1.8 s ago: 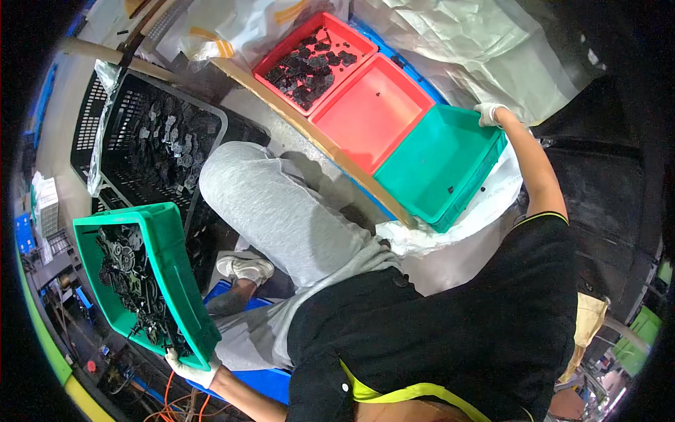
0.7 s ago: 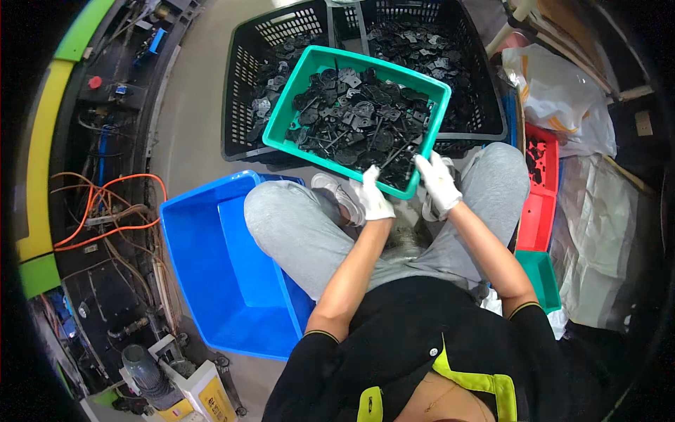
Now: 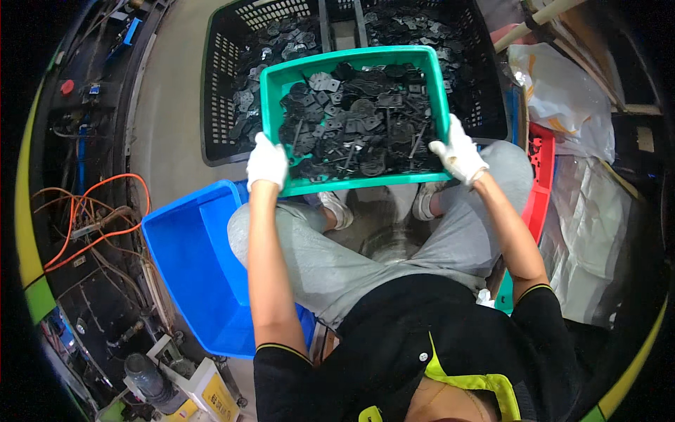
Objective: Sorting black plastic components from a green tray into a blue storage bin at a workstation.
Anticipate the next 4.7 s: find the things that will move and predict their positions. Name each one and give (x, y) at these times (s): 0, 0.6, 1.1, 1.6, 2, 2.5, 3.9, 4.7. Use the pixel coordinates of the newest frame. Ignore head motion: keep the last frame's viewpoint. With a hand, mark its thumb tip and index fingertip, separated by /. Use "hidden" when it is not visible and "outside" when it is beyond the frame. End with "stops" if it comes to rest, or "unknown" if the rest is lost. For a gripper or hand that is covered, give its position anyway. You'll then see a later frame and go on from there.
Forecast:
green tray of black plastic parts: (355, 119) (367, 128) (372, 146) (383, 146) stops
small bunch of black plastic sprues: hidden hidden hidden hidden hidden (370, 156) (193, 258) hidden
black plastic sprue: hidden hidden hidden hidden (442, 133) (446, 142) (207, 246) hidden
left hand: (281, 144)/(264, 137) (289, 148)/(279, 147) (299, 166)/(285, 166) (332, 160)/(320, 142) (379, 117)/(378, 106) (380, 131)/(378, 118) (200, 248)/(196, 250) (245, 229)/(236, 217)
right hand: (437, 145)/(452, 116) (449, 146)/(462, 124) (459, 164)/(467, 152) (457, 159)/(468, 136) (437, 149)/(445, 131) (457, 148)/(447, 135) (218, 243)/(203, 225) (337, 84)/(341, 79)

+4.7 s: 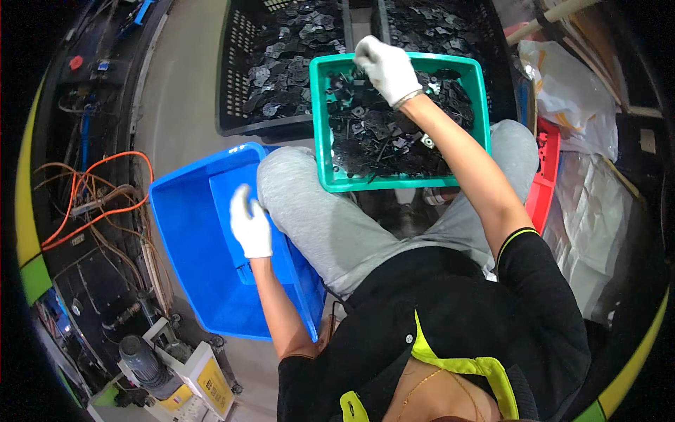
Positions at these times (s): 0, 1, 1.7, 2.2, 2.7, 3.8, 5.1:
handful of black plastic sprues: hidden hidden (375, 150) (333, 132) (297, 121) (239, 227) hidden
left hand: (253, 200)/(244, 187) (347, 118)/(344, 116) (367, 157)/(370, 134) (337, 125)/(338, 116) (275, 107)/(292, 96) (259, 228)/(256, 223) (435, 150)/(420, 147)
right hand: (357, 58)/(361, 53) (444, 154)/(448, 149) (409, 223)/(411, 221) (395, 196)/(398, 194) (413, 206)/(411, 203) (269, 270)/(258, 261) (445, 142)/(444, 137)

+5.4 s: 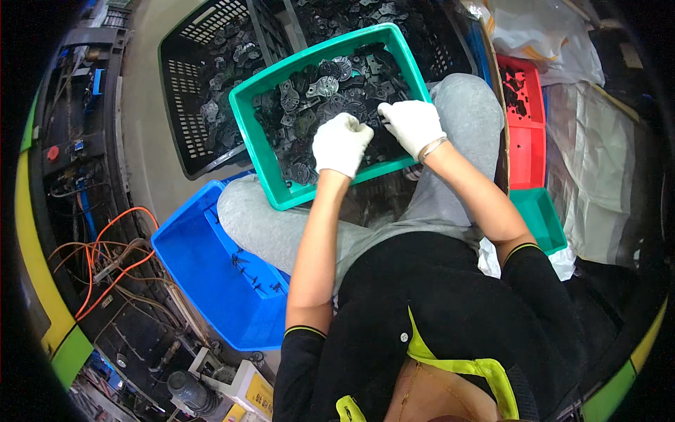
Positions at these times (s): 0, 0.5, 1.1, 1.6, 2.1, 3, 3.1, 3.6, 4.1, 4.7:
small bunch of black plastic sprues: hidden (296, 124) (206, 280) (206, 233) (206, 233) hidden hidden hidden hidden hidden
left hand: (365, 130)/(353, 128) (274, 110)/(281, 110) (217, 274)/(210, 271) (218, 252)/(213, 246) (349, 184)/(349, 174) (327, 121)/(325, 125) (328, 119)/(327, 123) (366, 151)/(364, 153) unknown
right hand: (385, 121)/(385, 115) (386, 92)/(387, 88) (228, 265)/(218, 257) (289, 198)/(283, 192) (384, 176)/(376, 165) (357, 113)/(347, 103) (359, 112)/(348, 102) (394, 145)/(384, 135) (389, 150)/(380, 140) (397, 113)/(384, 88)

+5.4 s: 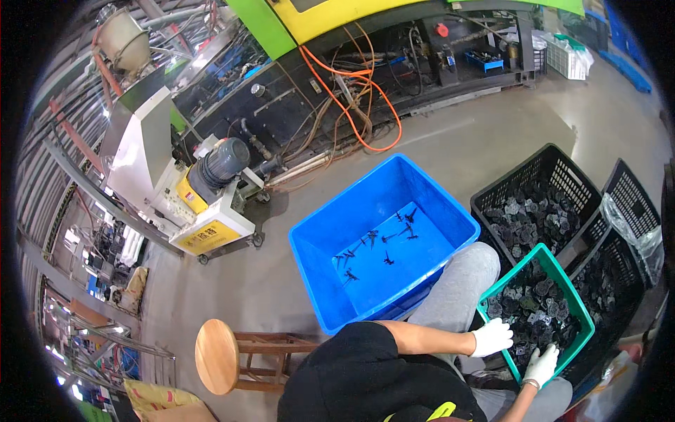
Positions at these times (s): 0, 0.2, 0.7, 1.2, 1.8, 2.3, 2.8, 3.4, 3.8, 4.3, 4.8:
stack of flat black plastic plates: hidden hidden hidden (523, 328) (517, 324) (514, 324) (472, 282) (447, 246) (489, 320) (401, 233) (423, 248)
left hand: (501, 346)/(502, 344) (501, 344)/(503, 342) (516, 353)/(533, 344) (518, 330)/(524, 321) (516, 319)/(522, 316) (515, 318)/(522, 314) (476, 279)/(478, 276) (459, 247)/(460, 242) (494, 324)/(499, 315) (417, 232)/(414, 227) (436, 252)/(434, 243)
right hand: (539, 352)/(552, 345) (540, 352)/(553, 346) (526, 351)/(528, 345) (526, 339)/(527, 334) (551, 343)/(557, 339) (545, 348)/(553, 343) (511, 348)/(517, 338) (541, 344)/(549, 340) (501, 338)/(506, 331) (510, 305)/(516, 301) (493, 298)/(495, 292)

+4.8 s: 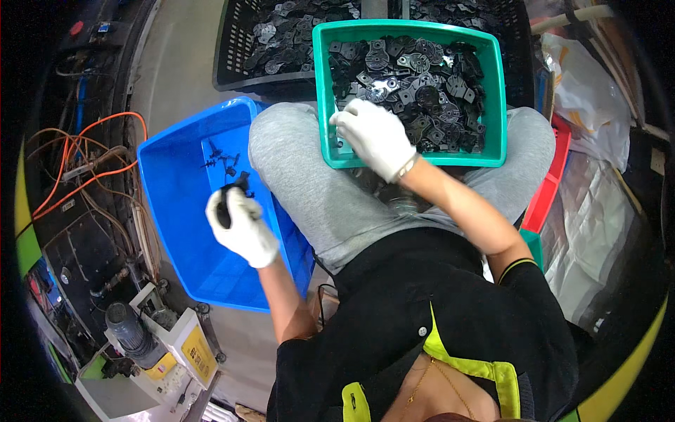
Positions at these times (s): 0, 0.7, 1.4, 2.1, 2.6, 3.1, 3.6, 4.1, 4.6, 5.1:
stack of flat black plastic plates: (226, 207) (282, 169) (399, 131) (409, 146) (417, 158) (208, 189) (225, 173) (312, 144) (400, 125) (405, 118)
left hand: (237, 191)/(226, 186) (306, 155)/(296, 136) (406, 133)/(401, 116) (462, 142)/(460, 135) (432, 170)/(428, 153) (217, 183)/(212, 183) (239, 154)/(233, 150) (417, 145)/(415, 135) (415, 126)/(411, 121) (428, 124)/(423, 114)
right hand: (340, 135)/(335, 127) (347, 119)/(350, 110) (432, 124)/(432, 121) (502, 118)/(502, 113) (468, 144)/(463, 139) (423, 124)/(429, 100) (469, 132)/(465, 123) (487, 128)/(482, 116) (475, 133)/(469, 125) (425, 174)/(420, 162)

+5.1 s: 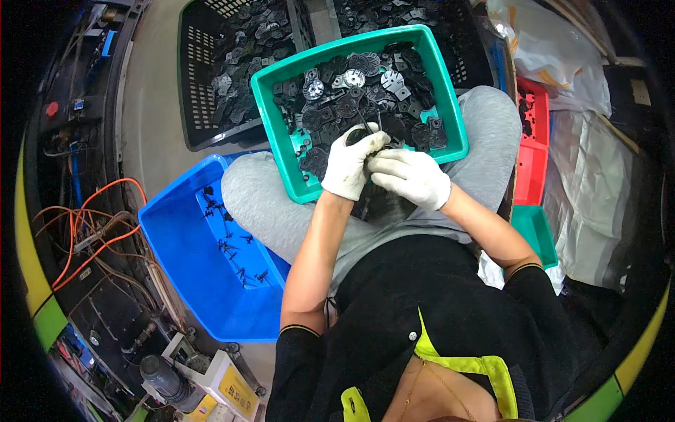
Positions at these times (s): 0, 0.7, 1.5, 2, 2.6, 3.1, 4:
stack of flat black plastic plates: (359, 137) (364, 145) (352, 151) (206, 243) (217, 214) (332, 127) (335, 118)
left hand: (381, 137)/(376, 128) (382, 135)/(375, 127) (378, 142)/(372, 135) (210, 220)/(207, 219) (194, 204)/(204, 184) (278, 120)/(336, 92) (348, 108)/(350, 82)
right hand: (388, 187)/(379, 177) (386, 129)/(394, 126) (380, 127)/(385, 120) (413, 106)/(409, 112) (406, 116)/(406, 110) (403, 101)/(398, 86) (366, 98)/(355, 92)

